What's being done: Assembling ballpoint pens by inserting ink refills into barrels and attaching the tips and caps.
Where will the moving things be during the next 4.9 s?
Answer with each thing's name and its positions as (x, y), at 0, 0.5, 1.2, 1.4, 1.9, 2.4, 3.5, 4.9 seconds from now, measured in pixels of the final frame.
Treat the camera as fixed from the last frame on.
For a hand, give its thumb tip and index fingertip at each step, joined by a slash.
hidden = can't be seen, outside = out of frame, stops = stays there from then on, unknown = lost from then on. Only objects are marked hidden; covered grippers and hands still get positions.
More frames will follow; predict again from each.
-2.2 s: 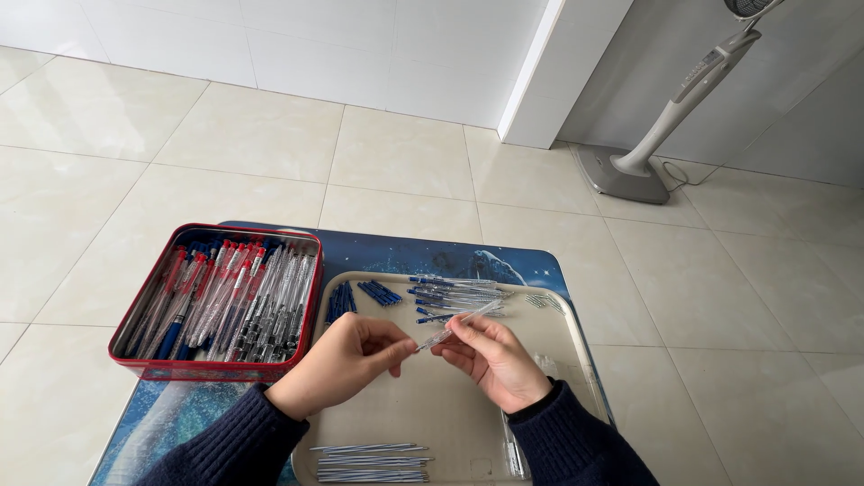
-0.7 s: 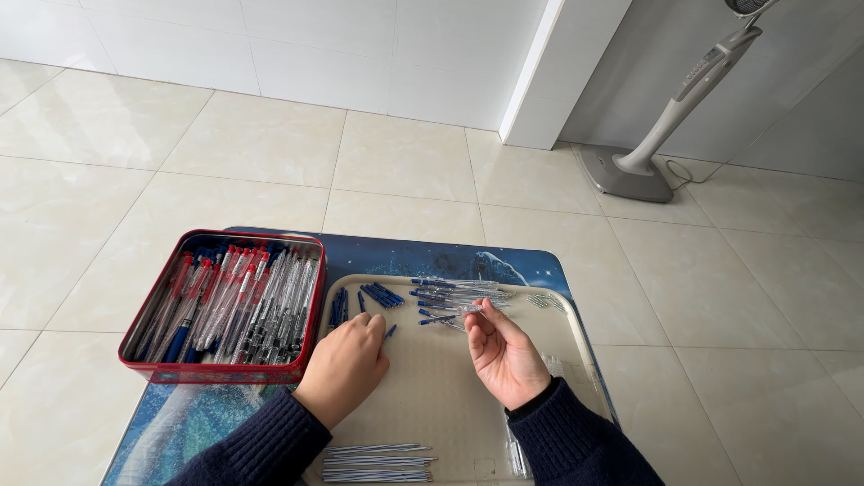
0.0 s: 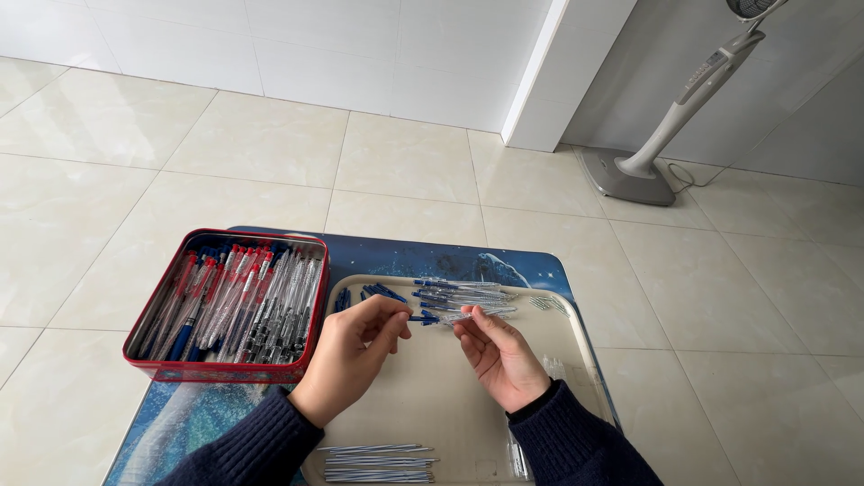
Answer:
clear pen barrel: (474, 315) (474, 316) (464, 332) (463, 328) (466, 329) (461, 329) (466, 329) hidden
blue pen plunger: (423, 319) (425, 320) (438, 338) (439, 340) (442, 344) (440, 344) (441, 342) hidden
left hand: (403, 318)/(409, 323) (406, 323)/(414, 320) (422, 340)/(438, 336) (424, 341)/(440, 337) (427, 348)/(444, 339) (426, 347)/(441, 344) (426, 348)/(436, 348) (400, 337)/(410, 344)
right hand: (477, 311)/(466, 310) (474, 313)/(462, 312) (459, 330)/(446, 331) (463, 327)/(451, 325) (459, 334)/(456, 329) (454, 333)/(451, 328) (455, 335)/(454, 329) (598, 320)/(591, 317)

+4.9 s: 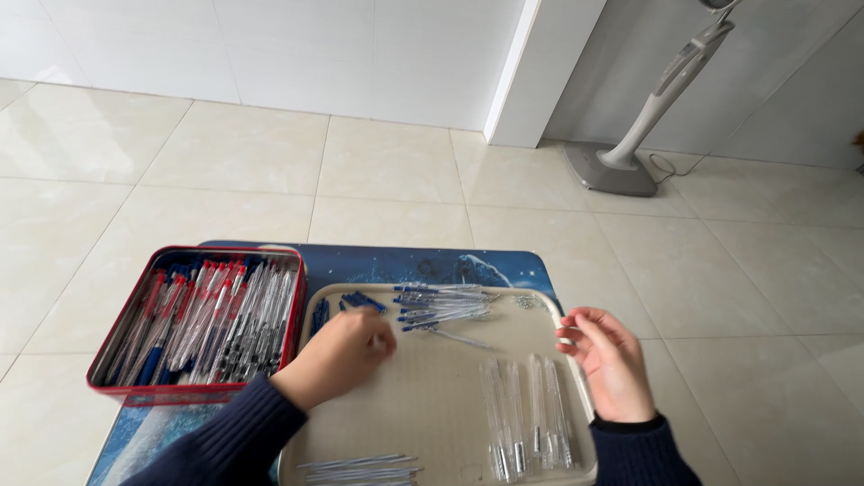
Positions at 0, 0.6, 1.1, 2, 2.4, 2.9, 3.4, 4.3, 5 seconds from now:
thin ink refill: hidden hidden (379, 451) (403, 406) (399, 406) (399, 405) (401, 405) (395, 367) (402, 360)
small metal spring: hidden hidden (546, 306) (439, 392) (427, 397) (419, 398) (420, 401) hidden hidden
clear pen barrel: (559, 408) (559, 408) (559, 408) hidden hidden hidden (567, 410) (432, 341) (429, 341)
left hand: (378, 348)/(389, 354) (385, 469)/(378, 461) (387, 438)/(378, 439) (405, 412)/(423, 399) (405, 411)/(421, 405) (405, 406)/(410, 412) (408, 404)/(402, 418) (388, 371)/(388, 386) (384, 369)/(378, 389)
right hand: (578, 319)/(571, 316) (552, 306)/(553, 306) (552, 312)/(555, 319) (447, 388)/(437, 392) (436, 393)/(425, 395) (480, 393)/(470, 374) (562, 408)/(568, 405) (446, 327)/(438, 335) (420, 343)/(417, 347)

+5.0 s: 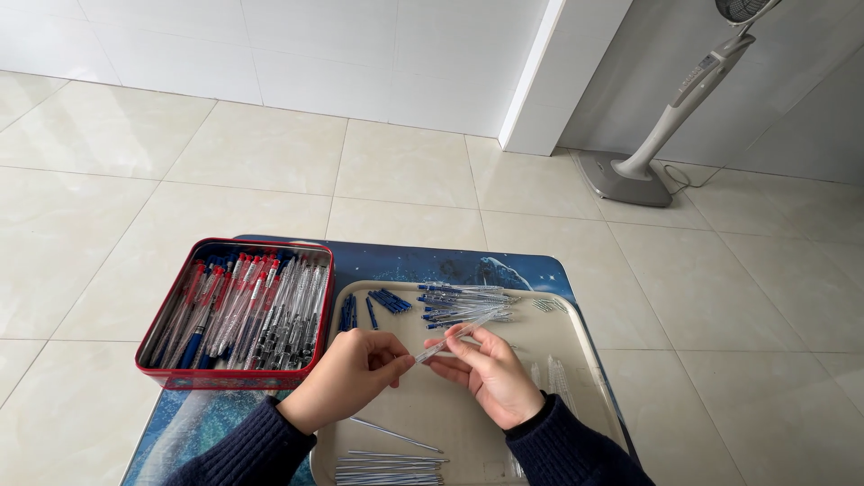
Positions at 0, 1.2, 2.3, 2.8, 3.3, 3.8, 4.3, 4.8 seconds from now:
clear pen barrel: (455, 336) (481, 316) (472, 325) (465, 328) (464, 333) (458, 336) (464, 327) (460, 339)
blue pen plunger: (371, 313) hidden (428, 332) (422, 331) (427, 336) (424, 342) (437, 346) (434, 353)
left hand: (415, 358)/(409, 378) (363, 348)/(378, 342) (408, 338)/(424, 329) (401, 333)/(418, 329) (410, 340)/(426, 335) (409, 336)/(419, 362) (420, 350)/(441, 338) (418, 352)/(441, 339)
right hand: (449, 337)/(446, 340) (484, 322)/(476, 314) (469, 332)/(461, 325) (467, 334)/(459, 327) (462, 337)/(453, 331) stops

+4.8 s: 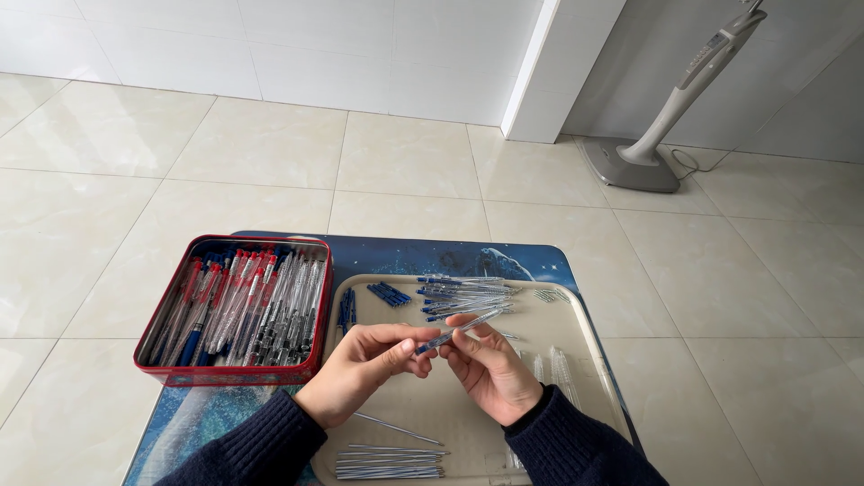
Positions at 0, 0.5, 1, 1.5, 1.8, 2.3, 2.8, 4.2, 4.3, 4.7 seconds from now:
clear pen barrel: (459, 331) (460, 338) (460, 340) (456, 342) (467, 330) (455, 283) hidden hidden hidden hidden
thin ink refill: (398, 429) (398, 429) (398, 429) (398, 429) (398, 429) (398, 429) (398, 429) (428, 378) (430, 378) (439, 384)
small metal spring: hidden hidden hidden hidden hidden hidden hidden (540, 308) (514, 338) (481, 362)
left hand: (413, 345)/(438, 331) (403, 338)/(436, 336) (404, 340)/(435, 340) (414, 342)/(428, 355) (422, 347)/(428, 334) (409, 295)/(413, 308) (425, 320)/(418, 321) (418, 390)/(432, 386) (423, 387)/(437, 383) (431, 395)/(446, 388)
right hand: (456, 334)/(451, 326) (451, 344)/(448, 335) (450, 345)/(444, 337) (448, 348)/(438, 342) (448, 335)/(431, 330) (577, 310)/(561, 301) (570, 301)/(565, 299) (547, 318)/(538, 313) (525, 339)/(514, 342) (491, 358)/(479, 364)

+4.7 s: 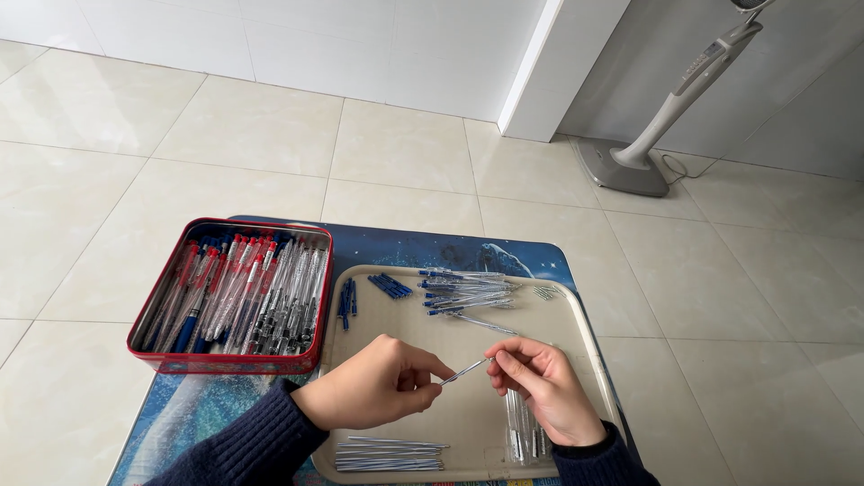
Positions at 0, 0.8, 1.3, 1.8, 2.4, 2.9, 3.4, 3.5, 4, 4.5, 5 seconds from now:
thin ink refill: (447, 381) (448, 386) (449, 387) (452, 381) (445, 359) (435, 332) (449, 328) (449, 322) hidden hidden hidden
small metal spring: (486, 359) (482, 367) (482, 370) (483, 363) (475, 338) (460, 311) hidden hidden hidden hidden hidden
clear pen barrel: hidden hidden hidden (574, 399) (552, 317) (505, 294) (500, 296) (493, 302) stops
left hand: (438, 391)/(453, 385) (436, 395)/(453, 392) (437, 399)/(453, 393) (442, 394)/(455, 386) (437, 373)/(451, 365) (421, 348)/(439, 343) (419, 349)/(440, 346) (417, 341)/(435, 338) (417, 327)/(423, 290) (356, 322)/(360, 323) (397, 364)/(398, 368)
right hand: (496, 355)/(484, 361) (490, 360)/(479, 365) (505, 369)/(484, 357) (581, 418)/(587, 419) (569, 319)/(552, 312) (502, 293)/(494, 295) (489, 301)/(480, 306) (478, 306)/(473, 309) (495, 300)/(490, 301) (507, 295)/(494, 295) (499, 297)/(491, 300)

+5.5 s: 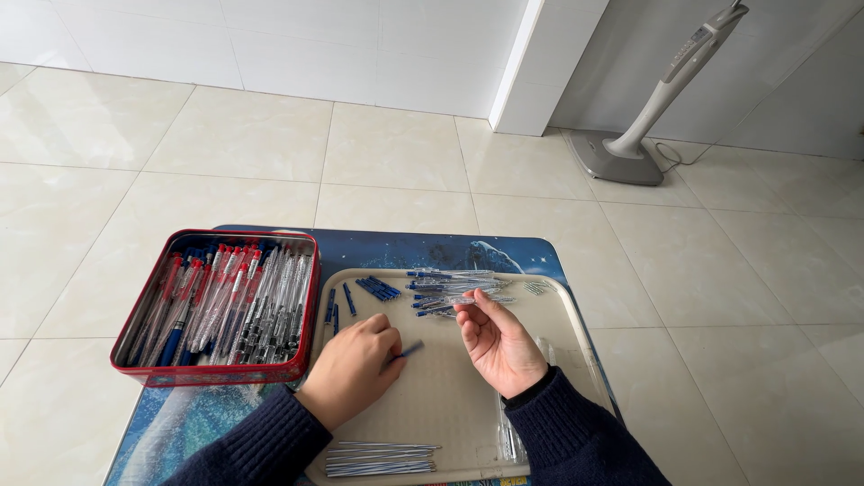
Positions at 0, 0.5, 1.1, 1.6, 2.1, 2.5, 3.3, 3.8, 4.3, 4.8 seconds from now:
clear pen barrel: (477, 300) (476, 303) (464, 307) (461, 319) (460, 323) (449, 320) (455, 324) stops
blue pen plunger: (408, 351) (416, 319) (415, 312) (426, 324) (428, 336) (422, 333) stops
left hand: (400, 360)/(390, 357) (395, 325)/(399, 325) (394, 317)/(403, 313) (407, 330)/(414, 326) (416, 346)/(435, 330) (401, 334)/(427, 328) (402, 341)/(429, 324) (401, 338)/(432, 321) stops
right hand: (479, 295)/(472, 297) (473, 296)/(465, 298) (463, 300)/(455, 303) (450, 315)/(442, 316) (447, 326)/(442, 329) (445, 322)/(430, 321) (444, 327)/(438, 324) (444, 328)/(440, 321) (441, 332)/(437, 324) (440, 333)/(433, 325)

